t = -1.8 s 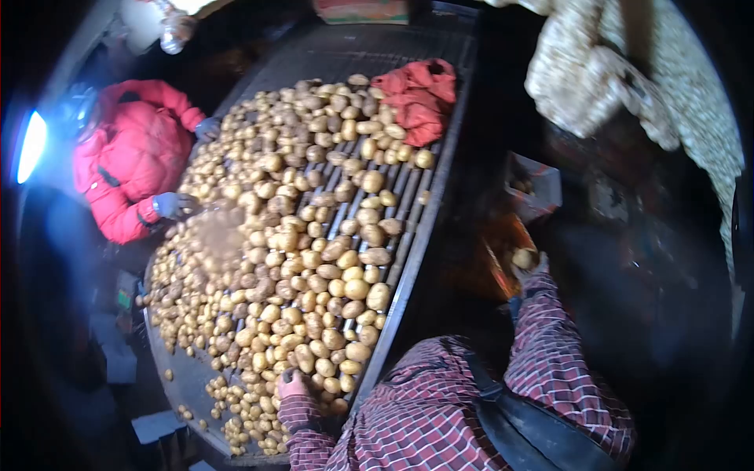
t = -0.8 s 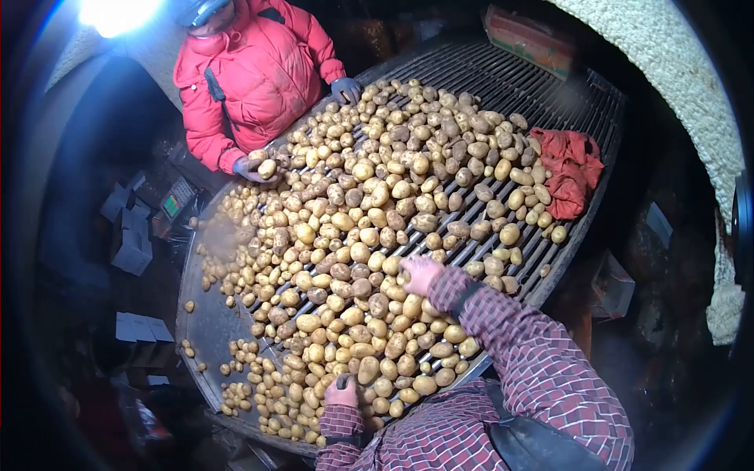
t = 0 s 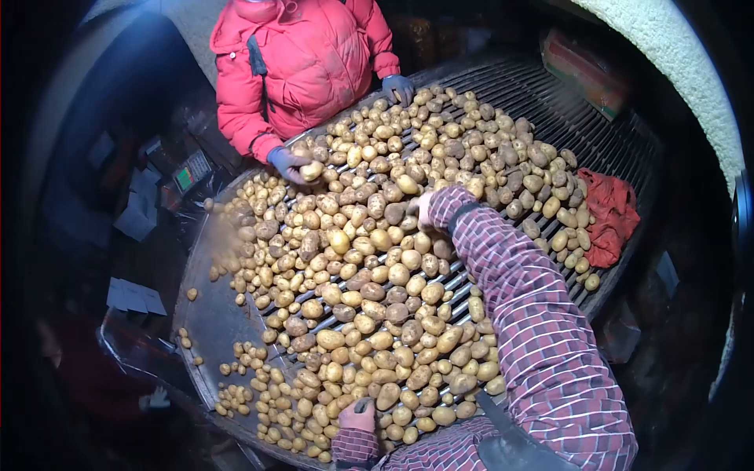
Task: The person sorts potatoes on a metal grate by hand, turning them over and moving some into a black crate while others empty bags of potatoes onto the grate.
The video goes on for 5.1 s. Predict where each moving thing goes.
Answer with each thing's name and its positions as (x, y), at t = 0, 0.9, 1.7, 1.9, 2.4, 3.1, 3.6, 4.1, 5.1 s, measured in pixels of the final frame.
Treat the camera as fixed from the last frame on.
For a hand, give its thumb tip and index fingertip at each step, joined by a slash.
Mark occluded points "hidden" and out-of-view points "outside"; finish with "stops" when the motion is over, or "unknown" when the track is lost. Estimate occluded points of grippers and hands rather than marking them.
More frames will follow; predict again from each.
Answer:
large blemished potato: hidden hidden (410, 385) (377, 417) (305, 456) hidden hidden hidden hidden
oval tan potato: hidden hidden (444, 405) (433, 416) (409, 437) (393, 441) (409, 442) (543, 390) hidden
small yellow potato: hidden hidden (362, 425) (374, 436) outside (286, 468) hidden hidden hidden
left hand: (372, 402)/(370, 400) (372, 402)/(370, 400) (335, 410)/(358, 400) (335, 421)/(362, 401) (300, 464)/(303, 451) outside/(269, 457) (381, 454)/(389, 436) (401, 440)/(401, 428) (415, 447)/(399, 417)
right hand: (426, 225)/(411, 213) (433, 270)/(431, 258) (424, 399)/(404, 369) (390, 431)/(370, 398) (397, 447)/(390, 426) (403, 443)/(385, 424) (421, 455)/(405, 420) (545, 396)/(547, 379) (469, 369)/(475, 355)

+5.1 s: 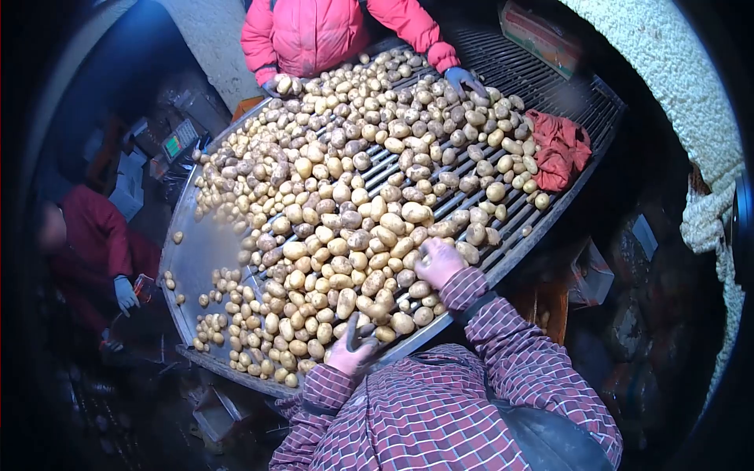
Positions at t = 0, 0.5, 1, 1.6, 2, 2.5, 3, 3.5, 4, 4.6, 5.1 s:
plump yellow potato: hidden hidden (326, 249) (322, 291) (302, 315) (306, 333) (327, 337) (372, 329) (369, 324) (279, 356) (286, 464)
oval yellow potato: hidden hidden (383, 249) (399, 265) (388, 248) (345, 296) (362, 311) (409, 314) (407, 316) (301, 354) (291, 452)
oblong yellow potato: hidden hidden hidden hidden (405, 260) (373, 308) (386, 325) (429, 329) (419, 335) (313, 380) (310, 457)
left hand: (370, 344)/(355, 316) (343, 319)/(338, 308) (344, 282)/(333, 253) (331, 300)/(314, 281) (285, 321)/(302, 301) (289, 333)/(313, 315) (308, 340)/(325, 319) (354, 325)/(375, 315) (364, 332)/(367, 314) (266, 368)/(286, 341) (288, 470)/(283, 455)
right hand: (418, 264)/(423, 250) (383, 233)/(375, 210) (386, 261)/(379, 236) (404, 262)/(394, 252) (391, 249)/(380, 239) (358, 287)/(338, 275) (372, 325)/(356, 301) (429, 302)/(406, 298) (412, 320)/(403, 299) (337, 360)/(329, 335) (354, 314)/(347, 310)

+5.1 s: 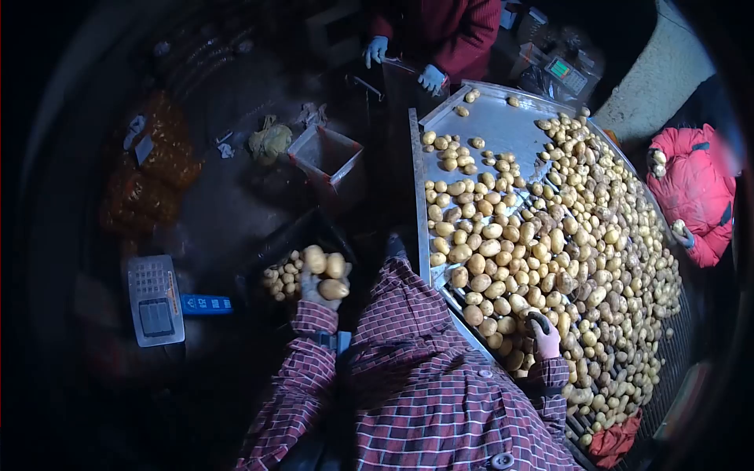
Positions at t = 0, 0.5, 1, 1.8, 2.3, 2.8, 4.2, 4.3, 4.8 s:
oval tan potato: hidden hidden (563, 275) (490, 287) (483, 271) (344, 265) hidden hidden hidden
oval yellow potato: hidden hidden hidden (563, 236) (494, 247) (340, 240) hidden hidden hidden
brownish potato: hidden hidden hidden hidden hidden (552, 241) (378, 183) (343, 153) hidden
left hand: (304, 262)/(324, 254) (344, 234)/(345, 226) (494, 275)/(493, 273) (497, 260)/(505, 271) (485, 229)/(500, 241) (325, 239)/(341, 235) (357, 171)/(378, 170) (341, 147)/(358, 146) (510, 252)/(519, 228)
right hand: (531, 321)/(530, 313) (566, 305)/(569, 300) (575, 271)/(565, 262) (560, 244)/(564, 232) (542, 224)/(548, 207) (549, 246)/(558, 235) (543, 309)/(548, 300) (546, 314)/(551, 305) (530, 313)/(545, 295)

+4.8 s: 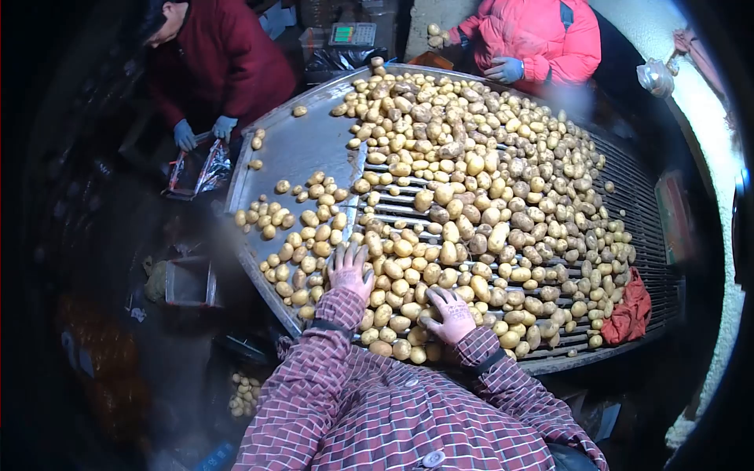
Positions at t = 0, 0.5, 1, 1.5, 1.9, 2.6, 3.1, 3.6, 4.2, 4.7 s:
round yellow potato: hidden hidden hidden hidden (433, 240) (410, 249) hidden hidden hidden hidden
oval tan potato: hidden hidden hidden hidden hidden (309, 246) (366, 284) (284, 322) hidden hidden
left hand: (371, 273)/(362, 246) (354, 246)/(339, 221) (358, 297)/(337, 266) (358, 290)/(340, 259) (354, 270)/(355, 244) (325, 258)/(316, 239) (372, 297)/(364, 271) (292, 334)/(290, 324) (239, 361)/(236, 353) (360, 261)/(377, 238)
right hand: (424, 317)/(429, 290) (377, 239)/(372, 211) (432, 242)/(430, 230) (381, 214)/(369, 206) (422, 248)/(426, 231) (403, 263)/(407, 242) (395, 268)/(402, 245) (389, 272)/(376, 269) (371, 331)/(364, 307) (437, 347)/(436, 322)

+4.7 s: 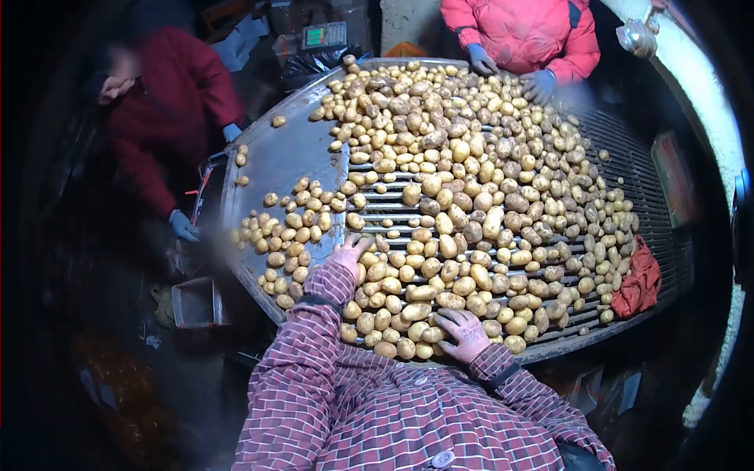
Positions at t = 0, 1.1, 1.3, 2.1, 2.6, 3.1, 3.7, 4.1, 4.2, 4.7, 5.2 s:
small yellow potato: hidden (353, 253) (277, 286) hidden hidden hidden hidden hidden hidden hidden hidden
long yellow potato: hidden hidden hidden hidden hidden hidden hidden (427, 279) (434, 294) (373, 282) (440, 303)
left hand: (354, 264)/(369, 239) (351, 238)/(352, 235) (268, 268)/(271, 267) (366, 300)/(360, 270) (384, 397)/(374, 383) (351, 339)/(345, 322) (328, 307)/(322, 282) (349, 281)/(351, 275) (345, 283)/(346, 275) (363, 325)/(356, 302) (350, 323)/(339, 304)
right hand: (441, 342)/(436, 318) (438, 338)/(436, 311) (436, 341)/(435, 312) (439, 327)/(435, 307) (436, 326)/(433, 306) (421, 314)/(417, 297) (400, 274)/(395, 268) (423, 292)/(421, 274) (430, 305)/(428, 287) (370, 287)/(374, 279) (435, 266)/(414, 271)

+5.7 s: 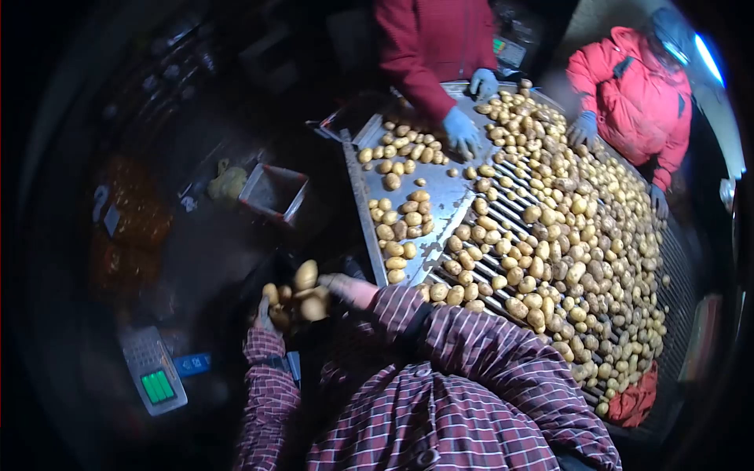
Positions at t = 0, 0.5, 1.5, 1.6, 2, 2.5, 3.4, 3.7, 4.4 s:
handful of yellow potatoes: hidden hidden hidden hidden hidden (446, 318) (387, 281) (286, 298) hidden
oval tan potato: hidden hidden hidden hidden hidden hidden (492, 303) (421, 290) hidden
left hand: (272, 295)/(283, 292) (406, 242)/(401, 226) (419, 273)/(424, 255) (442, 305)/(458, 283) (449, 296)/(469, 281) (436, 328)/(449, 307) (388, 298)/(395, 279) (283, 303)/(287, 291) (403, 270)/(413, 251)
right hand: (337, 288)/(323, 281) (492, 308)/(487, 299) (474, 339)/(479, 312) (478, 330)/(482, 305) (521, 320)/(526, 309) (481, 288)/(484, 271) (488, 305)/(488, 299) (411, 298)/(409, 283) (492, 352)/(496, 340)

